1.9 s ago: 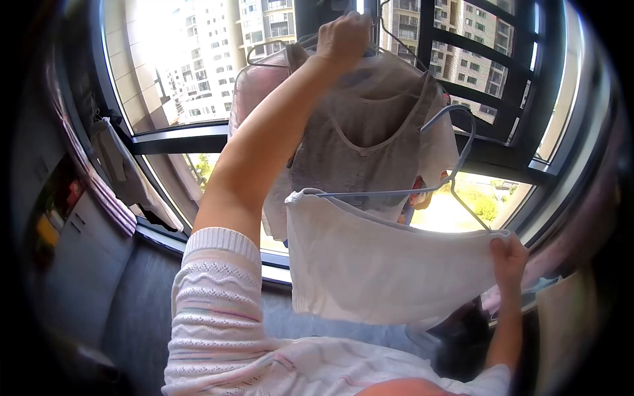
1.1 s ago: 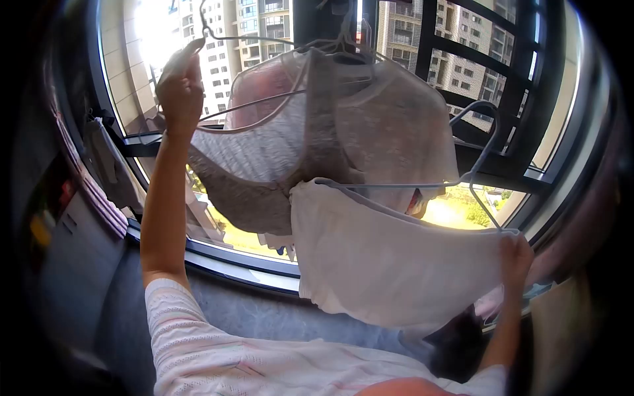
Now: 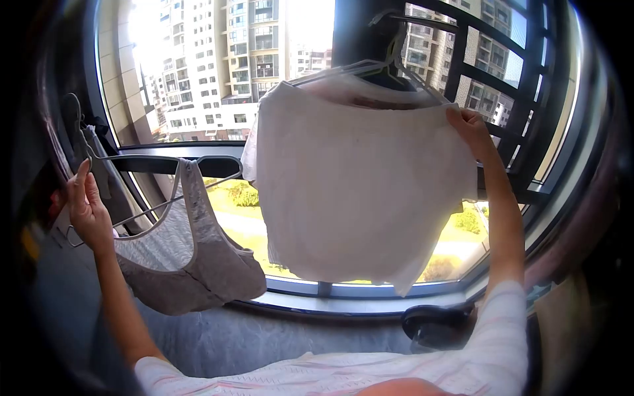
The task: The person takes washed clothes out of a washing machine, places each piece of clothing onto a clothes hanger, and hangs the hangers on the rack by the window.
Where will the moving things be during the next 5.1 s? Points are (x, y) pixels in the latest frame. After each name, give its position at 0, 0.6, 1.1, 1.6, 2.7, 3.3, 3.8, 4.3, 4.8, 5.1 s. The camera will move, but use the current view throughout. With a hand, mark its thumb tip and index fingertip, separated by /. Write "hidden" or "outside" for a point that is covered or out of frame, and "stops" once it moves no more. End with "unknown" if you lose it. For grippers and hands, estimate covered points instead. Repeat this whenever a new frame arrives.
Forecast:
grey bra: (183, 279) (208, 289) (168, 305) (127, 256) (106, 172) (109, 175) (107, 176) (107, 176) hidden hidden
grey wire hanger: (119, 173) (142, 232) (90, 228) (69, 187) (71, 128) (72, 130) hidden hidden hidden hidden
white garment: (357, 188) (343, 196) (349, 247) stops
blue wire hanger: (386, 71) (359, 77) hidden hidden hidden hidden hidden hidden hidden hidden
left hand: (90, 175)/(88, 157) (123, 230)/(121, 215) (80, 223)/(78, 212) (47, 195)/(42, 188) unknown
right hand: (450, 110)/(444, 119) (408, 168)/(402, 161) (156, 239)/(150, 217) (93, 187)/(97, 189) (80, 125)/(84, 125) (81, 126)/(83, 129) (98, 184)/(99, 183) (196, 376)/(201, 375) outside outside

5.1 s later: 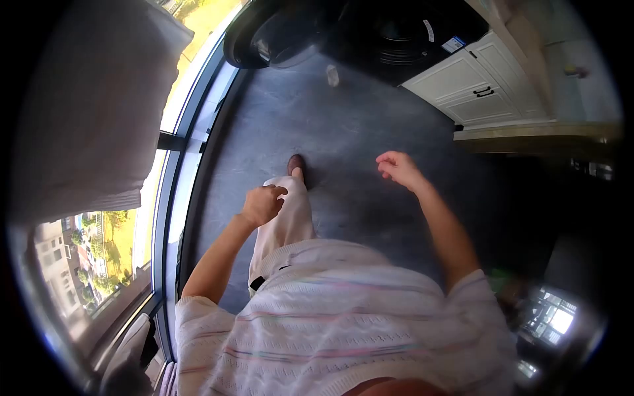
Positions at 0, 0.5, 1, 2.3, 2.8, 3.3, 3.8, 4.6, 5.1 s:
pastel plaid blouse: hidden hidden hidden (378, 84) (373, 39) outside (426, 22) (386, 80) (397, 64)
left hand: (278, 200)/(283, 193) (304, 107)/(306, 105) (382, 118)/(381, 117) (374, 94)/(372, 93) (332, 72)/(328, 76) unknown
right hand: (381, 165)/(378, 162) (396, 68)/(394, 68) (384, 32)/(377, 27) (421, 69)/(422, 70) (432, 20)/(434, 24) unknown

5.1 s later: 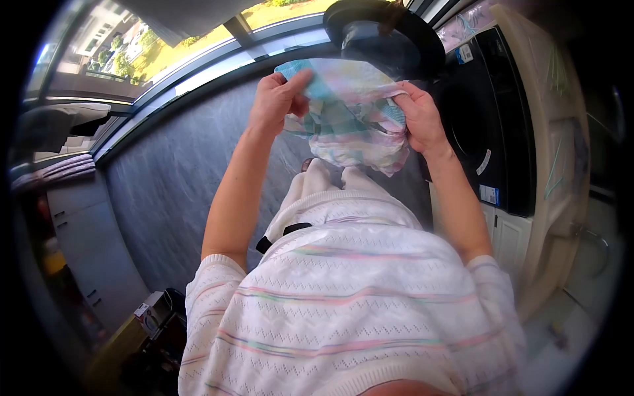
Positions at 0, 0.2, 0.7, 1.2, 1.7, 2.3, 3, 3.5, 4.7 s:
pastel plaid blouse: (347, 111) (375, 105) (403, 116) (392, 116) (457, 146) (452, 163) (422, 82) (411, 79) (418, 49)
teal wire hanger: (555, 173) (555, 173) (555, 173) (555, 173) (555, 173) (568, 174) (543, 98) (540, 66) (479, 34)
left hand: (312, 76)/(309, 84) (356, 101)/(337, 71) (367, 85)/(372, 85) (347, 84)/(357, 71) (398, 137)/(411, 139) (435, 124)/(440, 123) (446, 30)/(447, 33) (457, 17)/(457, 21) outside
right hand: (392, 90)/(379, 87) (382, 78)/(367, 78) (426, 87)/(419, 83) (450, 101)/(445, 91) (548, 135)/(543, 135) (573, 183)/(570, 182) (592, 105)/(579, 86) unknown

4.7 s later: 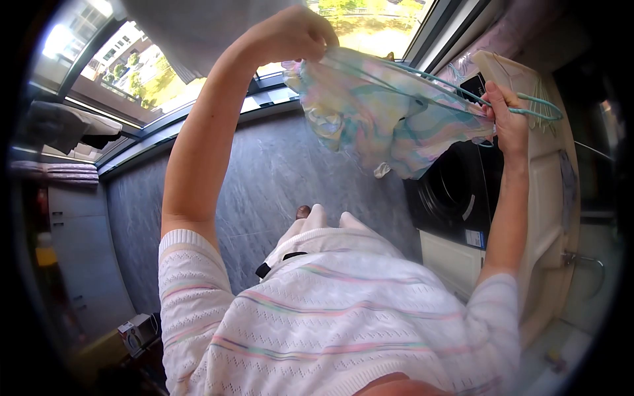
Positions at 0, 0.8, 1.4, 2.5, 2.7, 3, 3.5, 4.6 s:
pastel plaid blouse: (386, 114) (375, 142) (392, 135) (375, 130) (375, 129) (372, 133) (361, 132) (305, 110)
teal wire hanger: (446, 91) (428, 118) (421, 115) (379, 77) (383, 80) (372, 77) (365, 74) (348, 43)
left hand: (323, 52)/(333, 48) (324, 109)/(331, 97) (352, 106)/(350, 101) (282, 96)/(283, 92) (287, 98)/(286, 91) (278, 98)/(278, 92) (267, 92)/(267, 85) (243, 76)/(245, 64)
right hand: (491, 83)/(485, 100) (449, 92)/(447, 112) (442, 85)/(442, 109) (476, 125)/(469, 119) (473, 118)/(461, 118) (467, 123)/(466, 115) (467, 125)/(468, 115) (363, 39)/(354, 33)

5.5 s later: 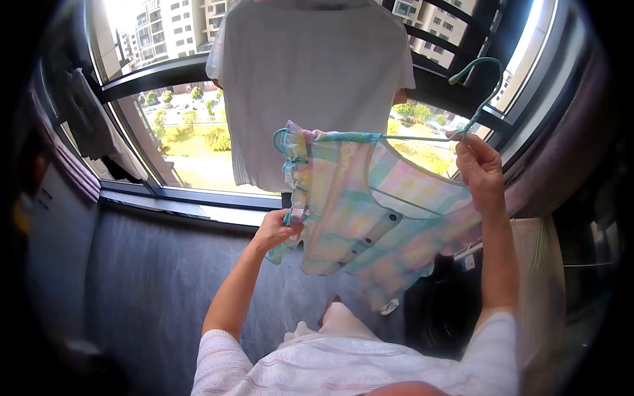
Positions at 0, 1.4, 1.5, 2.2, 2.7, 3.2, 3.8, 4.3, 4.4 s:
pastel plaid blouse: (371, 223) (232, 24) (229, 19) (250, 42) (277, 102) (280, 123) (296, 157) stops
teal wire hanger: (441, 148) outside outside outside hidden hidden hidden hidden hidden
left hand: (302, 227)/(302, 220) (184, 83)/(191, 68) (187, 84)/(195, 68) (201, 119)/(205, 115) (208, 138)/(212, 134) (196, 137)/(198, 135) (211, 234)/(210, 234) (203, 195)/(189, 190) (193, 178)/(174, 174)
right hand: (461, 146)/(452, 134) outside outside outside (342, 133)/(347, 132) (392, 145)/(391, 143) (411, 247)/(410, 247) (414, 306)/(412, 308) (411, 303)/(409, 305)

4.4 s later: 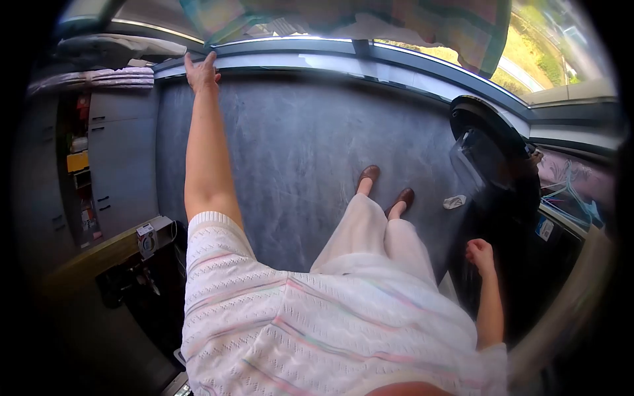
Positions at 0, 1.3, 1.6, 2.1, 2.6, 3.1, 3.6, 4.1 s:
pastel plaid blouse: (342, 15) (263, 6) (247, 7) outside hidden hidden hidden hidden
left hand: (215, 53)/(193, 54) (198, 61)/(199, 55) (195, 64)/(197, 59) (198, 62)/(202, 57) (357, 134)/(360, 134) (426, 243)/(427, 242) (428, 245)/(428, 245) (435, 238)/(436, 238)
right hand: (470, 244)/(468, 245) (460, 188)/(458, 190) (451, 194)/(449, 196) (446, 212)/(444, 213) (435, 235)/(433, 237) (449, 251)/(447, 252) (446, 211)/(446, 208) (441, 220)/(442, 217)

